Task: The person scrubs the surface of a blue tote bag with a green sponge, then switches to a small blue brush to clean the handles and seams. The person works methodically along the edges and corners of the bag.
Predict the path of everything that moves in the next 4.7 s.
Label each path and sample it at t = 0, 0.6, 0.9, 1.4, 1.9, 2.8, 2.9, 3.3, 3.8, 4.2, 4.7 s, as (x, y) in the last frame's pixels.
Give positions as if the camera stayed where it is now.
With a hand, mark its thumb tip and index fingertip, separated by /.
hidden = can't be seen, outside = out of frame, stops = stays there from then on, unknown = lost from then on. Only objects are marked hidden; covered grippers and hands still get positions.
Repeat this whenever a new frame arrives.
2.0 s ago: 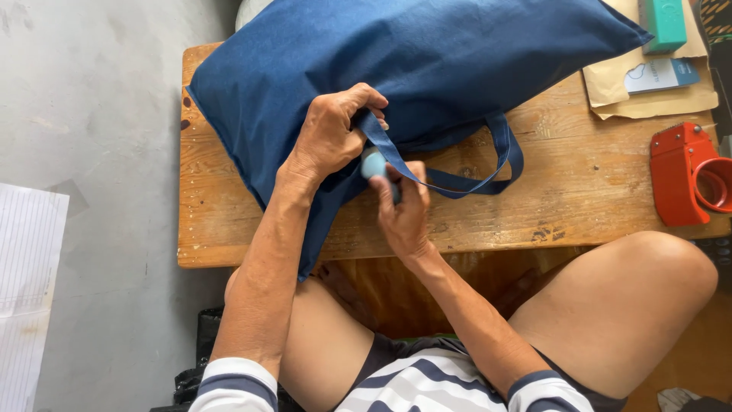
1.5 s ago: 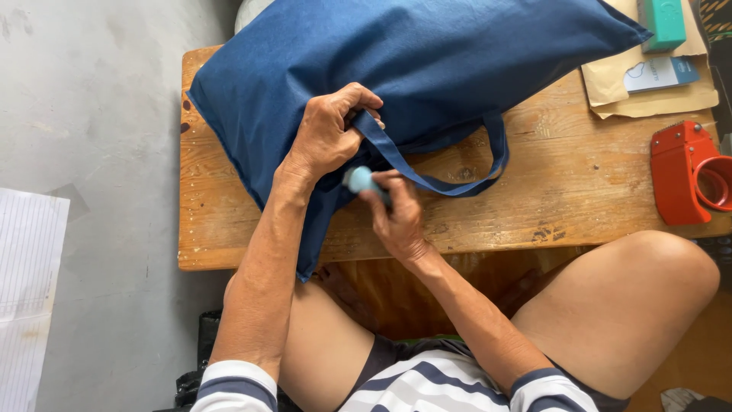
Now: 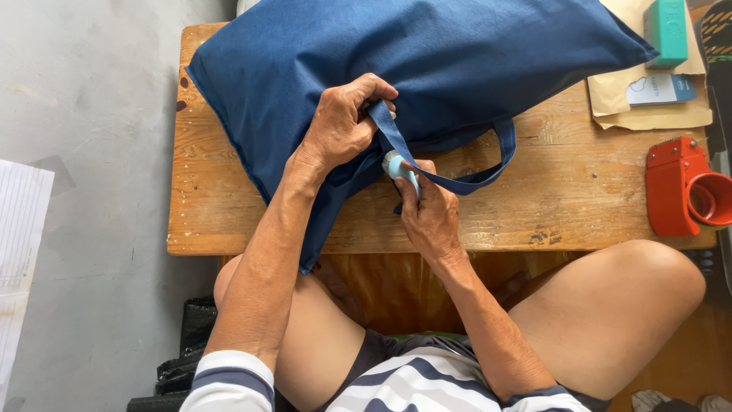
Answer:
blue tote bag: (372, 71) (375, 72) (374, 72) (371, 72) (367, 71) (388, 69) (390, 67) (398, 63) (401, 78) (394, 73) (388, 64)
small light blue brush: (404, 173) (406, 176) (402, 168) (424, 157) (411, 165) (421, 167) (457, 144) (474, 133) (499, 87) (496, 61) (462, 110)
left hand: (386, 111)/(396, 96) (387, 114)/(398, 99) (388, 116)/(398, 101) (379, 121)/(397, 99) (386, 127)/(402, 106) (380, 173)/(396, 157) (380, 172)/(396, 157) (381, 182)/(397, 171) (364, 148)/(374, 145) (429, 13)/outside (436, 25)/outside
right hand: (402, 177)/(404, 164) (405, 178)/(403, 169) (400, 168)/(401, 158) (420, 154)/(422, 146) (405, 167)/(412, 151) (413, 170)/(427, 158) (451, 144)/(464, 140) (474, 133)/(484, 129) (494, 85)/(510, 58) (491, 63)/(505, 33) (456, 114)/(476, 93)

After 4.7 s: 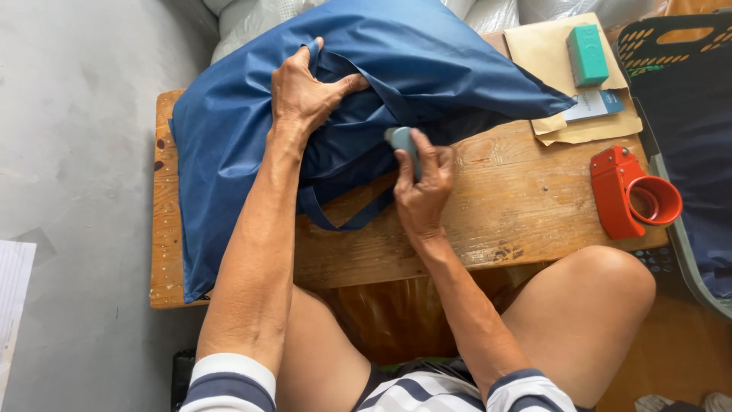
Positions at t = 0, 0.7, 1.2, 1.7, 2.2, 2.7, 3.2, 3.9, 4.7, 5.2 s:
small light blue brush: (406, 147) (407, 146) (425, 135) (421, 153) (426, 150) (431, 147) (415, 150) (415, 151) (417, 153) (372, 161)
right hand: (401, 150)/(415, 131) (402, 152)/(410, 133) (424, 137)/(435, 126) (424, 145)/(427, 143) (422, 153)/(430, 146) (428, 148)/(430, 140) (413, 152)/(416, 144) (406, 153)/(408, 142) (409, 155)/(410, 143) (368, 170)/(373, 156)

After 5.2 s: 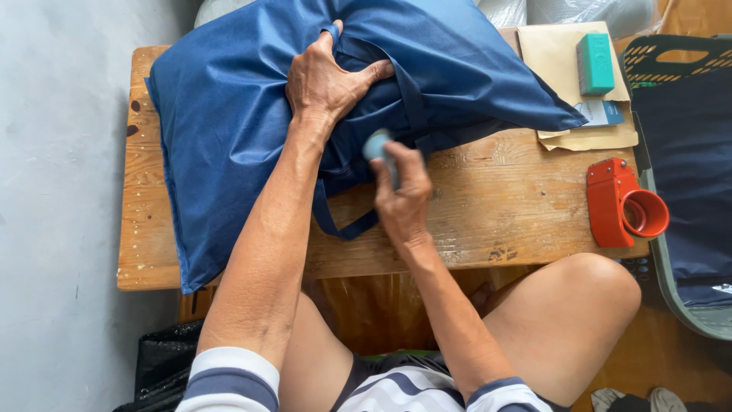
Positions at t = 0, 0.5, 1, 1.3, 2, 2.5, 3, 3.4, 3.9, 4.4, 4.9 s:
blue tote bag: (332, 97) (338, 97) (331, 104) (333, 101) (416, 94) (352, 99) (346, 98) (346, 97) (358, 101) (353, 100) (348, 99)
small light blue brush: (382, 152) (330, 203) (461, 127) (521, 104) (527, 101) (493, 110) (558, 98) (544, 93) (532, 99) (560, 97) (530, 109)
left hand: (397, 64)/(333, 21) (396, 59)/(333, 21) (393, 60)/(334, 19) (399, 63)/(335, 19) (525, 33)/(473, 55) (504, 56)/(486, 60) (499, 51)/(484, 61) (490, 62)/(488, 62) (485, 76)/(506, 71) (479, 81)/(497, 78) (480, 77)/(500, 71)
right hand: (378, 161)/(384, 148) (330, 209)/(324, 192) (459, 133)/(472, 120) (520, 103)/(534, 96) (521, 101)/(534, 89) (485, 118)/(499, 103) (555, 102)/(568, 94) (550, 97)/(554, 91) (538, 94)/(536, 88) (565, 98)/(571, 91) (524, 112)/(532, 98)

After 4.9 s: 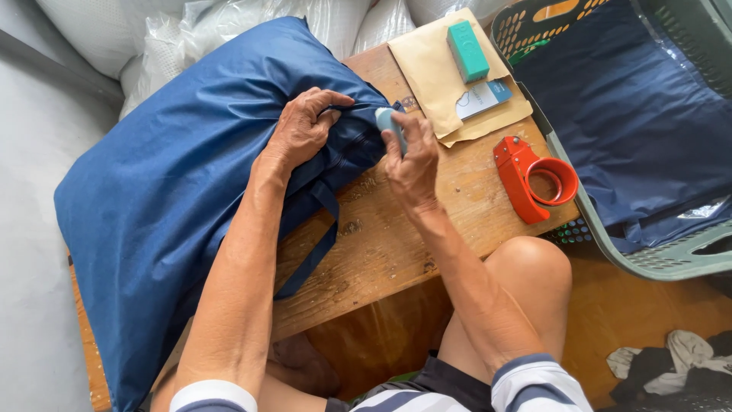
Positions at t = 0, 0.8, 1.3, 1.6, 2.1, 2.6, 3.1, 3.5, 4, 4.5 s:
blue tote bag: (217, 177) (216, 174) (214, 170) (213, 167) (212, 171) (226, 179) (214, 152) (212, 163) (208, 192) (201, 177)
small light blue brush: (391, 126) (355, 148) (340, 166) (360, 144) (445, 101) (408, 144) (324, 271) (326, 284) (328, 310) (268, 274)
left hand: (339, 111)/(354, 100) (340, 93)/(339, 102) (345, 93)/(331, 108) (346, 93)/(333, 110) (348, 103)/(335, 117) (296, 241)/(253, 175) (204, 224)/(192, 165) (252, 294)/(201, 261) (282, 299)/(297, 305) (272, 311)/(277, 315)
right hand: (387, 131)/(390, 116) (351, 154)/(352, 140) (332, 169)/(332, 156) (358, 147)/(363, 136) (446, 104)/(472, 91) (388, 164)/(399, 151) (319, 286)/(334, 279) (319, 302)/(335, 292) (301, 336)/(313, 321) (260, 288)/(271, 250)

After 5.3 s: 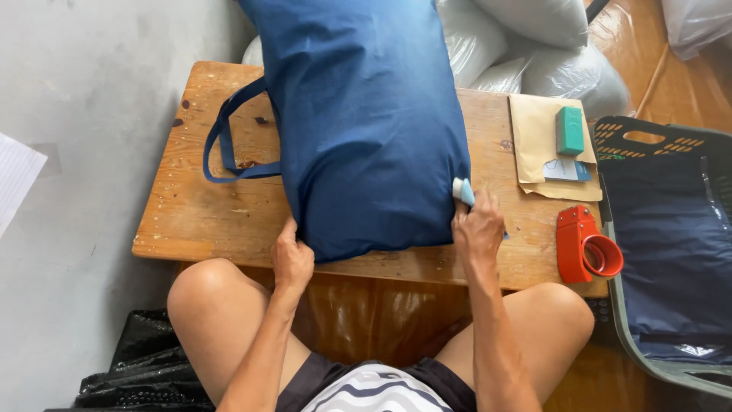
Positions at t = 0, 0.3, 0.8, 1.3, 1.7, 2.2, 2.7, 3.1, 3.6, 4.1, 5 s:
blue tote bag: (368, 114) (386, 88) (399, 120) (400, 130) (402, 134) stops
small light blue brush: (464, 193) (489, 164) (399, 227) (339, 243) (317, 261) (313, 272) (351, 251) (343, 251) (379, 234) (374, 236) (398, 231)
left hand: (295, 242)/(302, 210) (325, 200)/(328, 167) (316, 238)/(320, 243) (311, 247)/(321, 244) (304, 248)/(313, 248) (303, 252)/(309, 253) (312, 238)/(318, 246) (322, 245)/(324, 243) (324, 242)/(340, 240) (341, 238)/(349, 242) (342, 242)/(351, 258)
right hand: (461, 195)/(471, 202) (481, 167)/(493, 169) (402, 230)/(408, 216) (340, 249)/(339, 233) (322, 265)/(318, 248) (320, 269)/(312, 254) (351, 254)/(347, 237) (339, 252)/(338, 237) (376, 234)/(379, 220) (374, 238)/(375, 222) (397, 230)/(405, 216)

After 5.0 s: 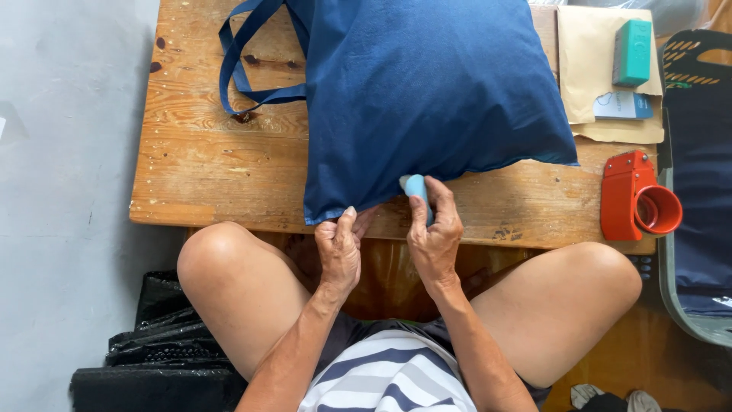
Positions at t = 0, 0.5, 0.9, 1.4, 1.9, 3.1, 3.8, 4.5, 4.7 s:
small light blue brush: (419, 195) (414, 194) (415, 193) (415, 193) (418, 194) (365, 174) (400, 221) (335, 180) (316, 220)
left hand: (354, 207)/(365, 224) (358, 177)/(333, 166) (349, 167)/(335, 162) (336, 173)/(335, 178) (413, 257)/(396, 270) (350, 216)/(361, 228) (318, 224)/(380, 225) (359, 231)/(345, 199) (360, 228)/(345, 232)
right hand: (417, 194)/(427, 175) (402, 203)/(429, 181) (404, 202)/(428, 180) (402, 202)/(427, 180) (406, 203)/(431, 182) (370, 184)/(363, 158) (408, 234)/(396, 217) (348, 195)/(329, 168) (330, 227)/(306, 203)

